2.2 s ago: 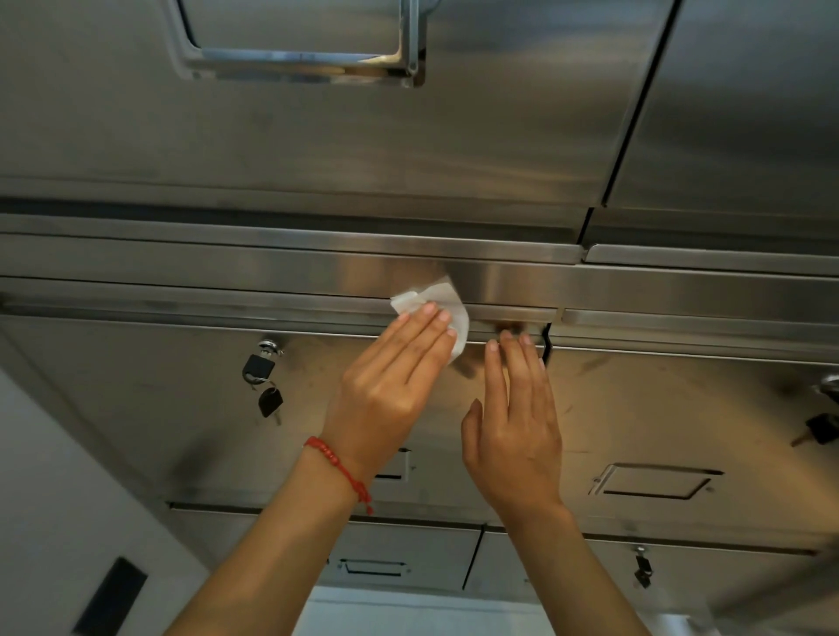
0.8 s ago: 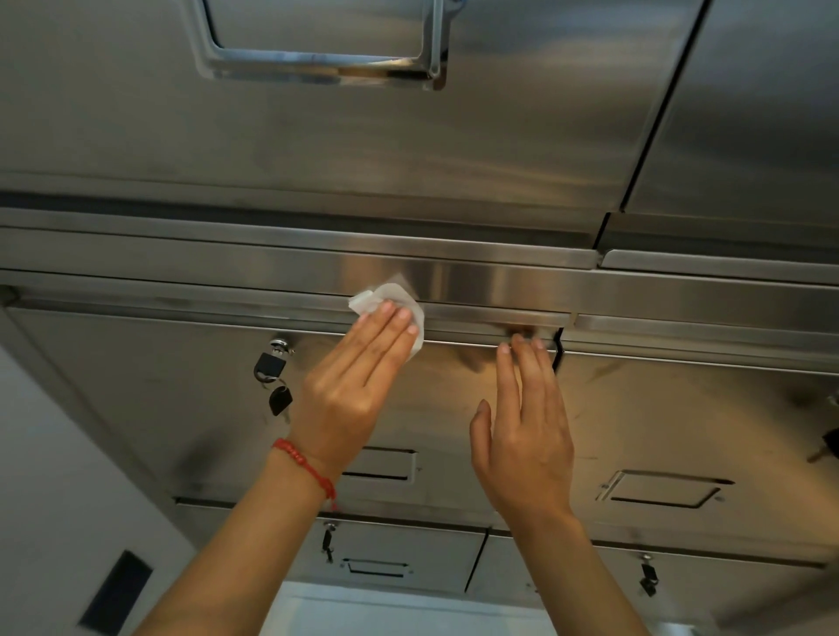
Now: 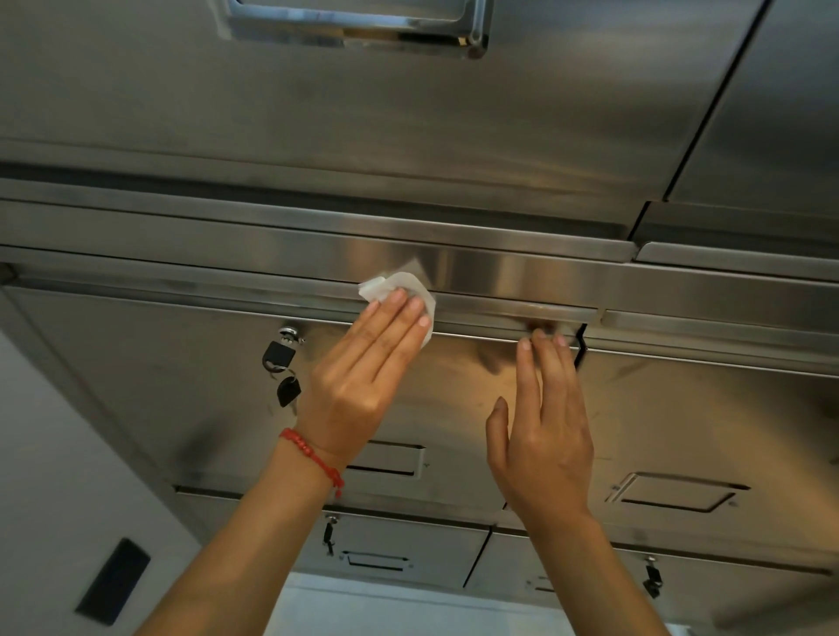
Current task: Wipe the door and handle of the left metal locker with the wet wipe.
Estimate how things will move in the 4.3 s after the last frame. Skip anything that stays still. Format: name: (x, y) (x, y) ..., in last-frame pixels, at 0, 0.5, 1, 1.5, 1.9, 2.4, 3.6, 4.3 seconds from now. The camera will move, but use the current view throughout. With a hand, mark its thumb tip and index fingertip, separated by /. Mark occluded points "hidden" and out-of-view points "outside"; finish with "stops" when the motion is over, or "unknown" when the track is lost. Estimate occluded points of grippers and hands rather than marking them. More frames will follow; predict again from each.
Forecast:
white wet wipe: (401, 302) (391, 300) (368, 297) (356, 295) (331, 295) (307, 294) (311, 302) (337, 304)
left hand: (401, 335)/(416, 309) (391, 334)/(406, 308) (372, 332)/(384, 306) (359, 332)/(373, 305) (339, 329)/(349, 303) (315, 326)/(322, 297) (337, 328)/(326, 298) (358, 334)/(352, 304)

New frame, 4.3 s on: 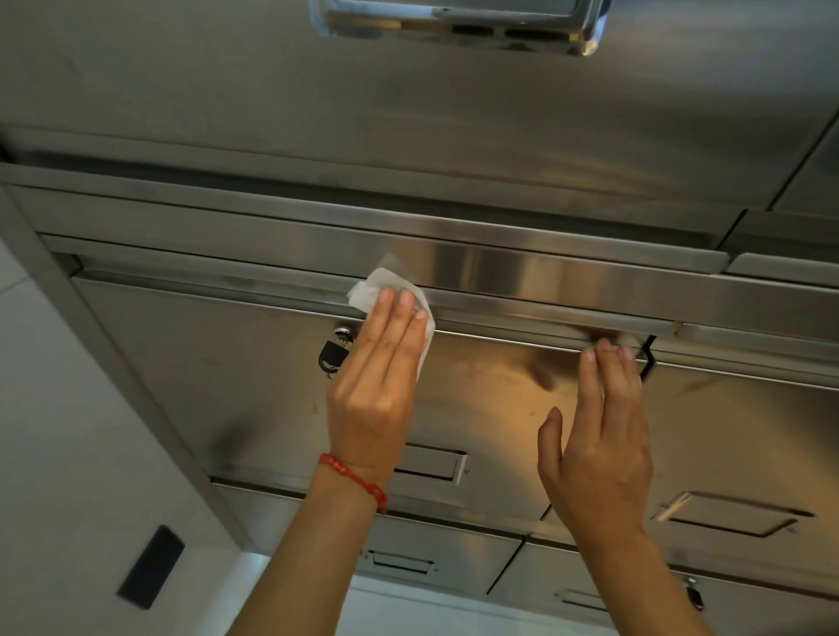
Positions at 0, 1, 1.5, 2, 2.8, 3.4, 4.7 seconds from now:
white wet wipe: (396, 306) (423, 309) (417, 306) (410, 305) (356, 304) (350, 331) (302, 285)
left hand: (415, 337)/(411, 306) (440, 342)/(441, 312) (430, 340)/(434, 309) (420, 339)/(424, 308) (371, 345)/(368, 311) (360, 373)/(359, 337) (313, 323)/(318, 293)
right hand: (566, 402)/(597, 352) (565, 402)/(597, 351) (563, 400)/(596, 351) (562, 400)/(598, 352) (514, 401)/(538, 345) (455, 403)/(472, 343) (418, 382)/(439, 330)

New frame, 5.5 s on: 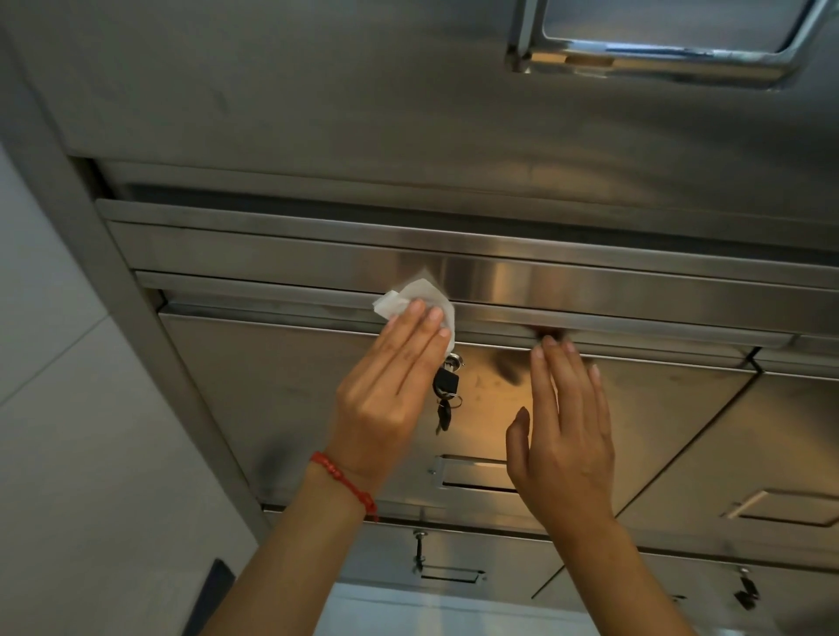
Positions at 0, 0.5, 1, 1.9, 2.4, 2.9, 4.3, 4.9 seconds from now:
white wet wipe: (419, 312) (394, 310) (379, 309) (335, 308) (318, 304) (305, 303) (222, 304) (232, 298)
left hand: (430, 350)/(436, 322) (406, 349)/(413, 317) (392, 346)/(396, 316) (349, 345)/(352, 314) (333, 340)/(333, 308) (318, 338)/(321, 306) (240, 334)/(237, 298) (245, 333)/(246, 297)

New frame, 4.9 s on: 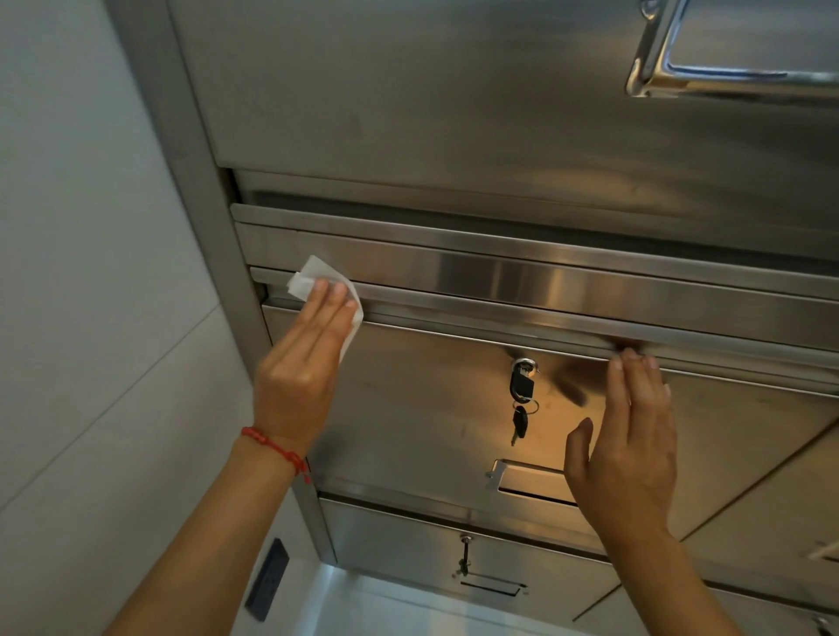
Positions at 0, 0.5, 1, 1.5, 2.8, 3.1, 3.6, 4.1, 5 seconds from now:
white wet wipe: (328, 294) (307, 293) (323, 291) (302, 293) (298, 294) (300, 293) (354, 302) (424, 310) (514, 352)
left hand: (336, 327)/(341, 294) (316, 320)/(318, 290) (331, 329)/(336, 293) (314, 318)/(315, 290) (310, 319)/(309, 292) (311, 322)/(313, 291) (363, 332)/(368, 300) (437, 340)/(439, 314) (518, 387)/(527, 362)
right hand: (590, 412)/(620, 358) (593, 413)/(620, 360) (595, 413)/(621, 358) (595, 416)/(621, 359) (594, 413)/(621, 357) (596, 413)/(622, 358) (597, 414)/(623, 357) (604, 420)/(624, 360) (612, 441)/(617, 370)

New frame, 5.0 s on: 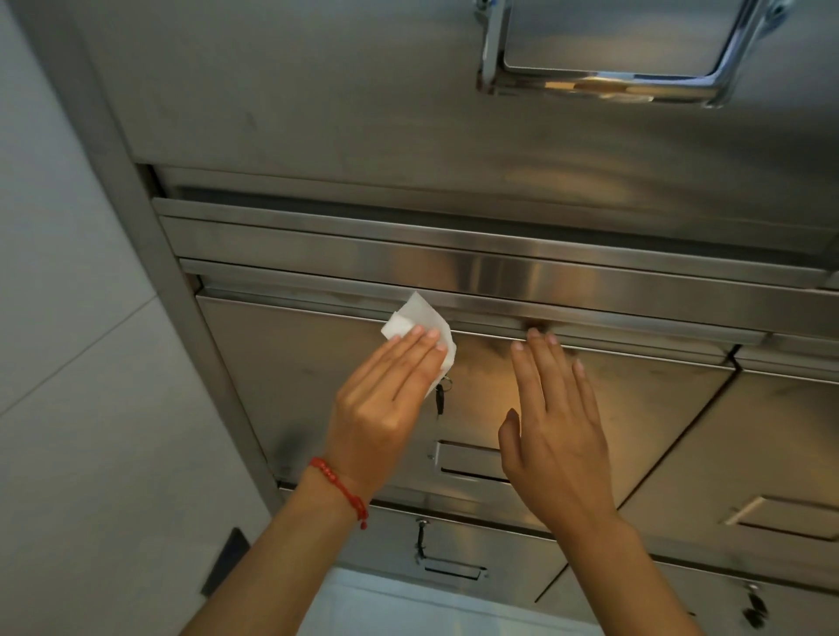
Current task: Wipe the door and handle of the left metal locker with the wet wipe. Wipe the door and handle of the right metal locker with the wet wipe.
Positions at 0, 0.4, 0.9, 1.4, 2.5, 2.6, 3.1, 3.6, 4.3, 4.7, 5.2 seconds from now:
white wet wipe: (422, 332) (470, 404) (525, 498) (550, 620) outside outside outside (688, 618) (668, 603) (653, 585) (645, 579)
left hand: (426, 364)/(435, 340) (482, 441)/(487, 411) (543, 555)/(544, 520) outside outside outside outside (668, 617)/(665, 594) (645, 605)/(637, 574) (624, 589)/(624, 561) (613, 583)/(614, 553)
right hand: (524, 414)/(525, 348) (518, 443)/(503, 384) (530, 554)/(534, 486) outside/(563, 600) outside outside outside (704, 622)/(696, 605) (680, 608)/(672, 589) (668, 587)/(660, 575) (659, 580)/(655, 573)

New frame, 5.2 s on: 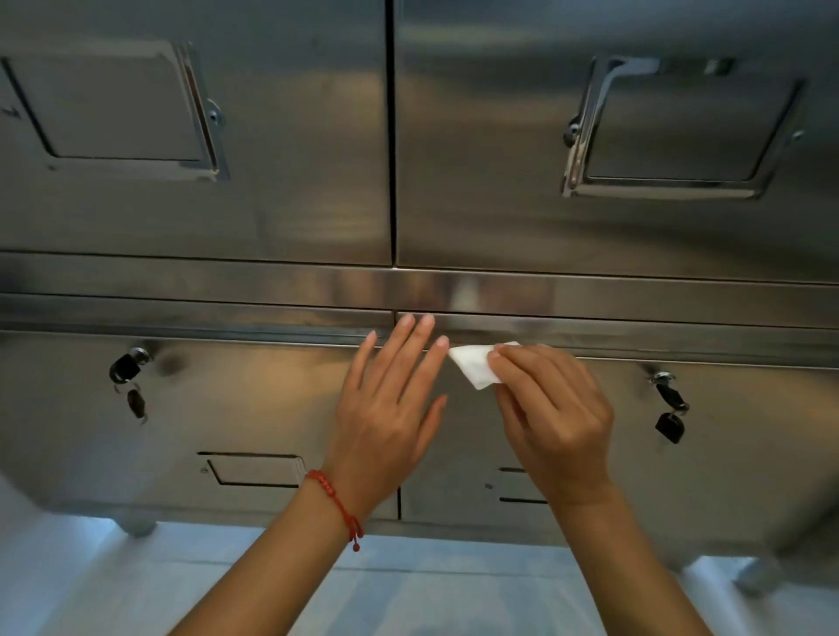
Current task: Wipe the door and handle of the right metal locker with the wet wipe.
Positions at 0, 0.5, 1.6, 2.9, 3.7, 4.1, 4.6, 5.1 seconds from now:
white wet wipe: (485, 363) (497, 348) (473, 339) (452, 337) (451, 335) (452, 335) (443, 334) (477, 338)
left hand: (437, 383)/(436, 332) (434, 387)/(429, 330) (407, 375)/(397, 310) (400, 359)/(379, 295) stops
right hand: (506, 358)/(500, 350) (523, 345)/(513, 335) (469, 346)/(469, 330) (442, 357)/(443, 327) (437, 360)/(443, 326) (441, 363)/(445, 325) (445, 366)/(441, 323) (477, 373)/(470, 325)

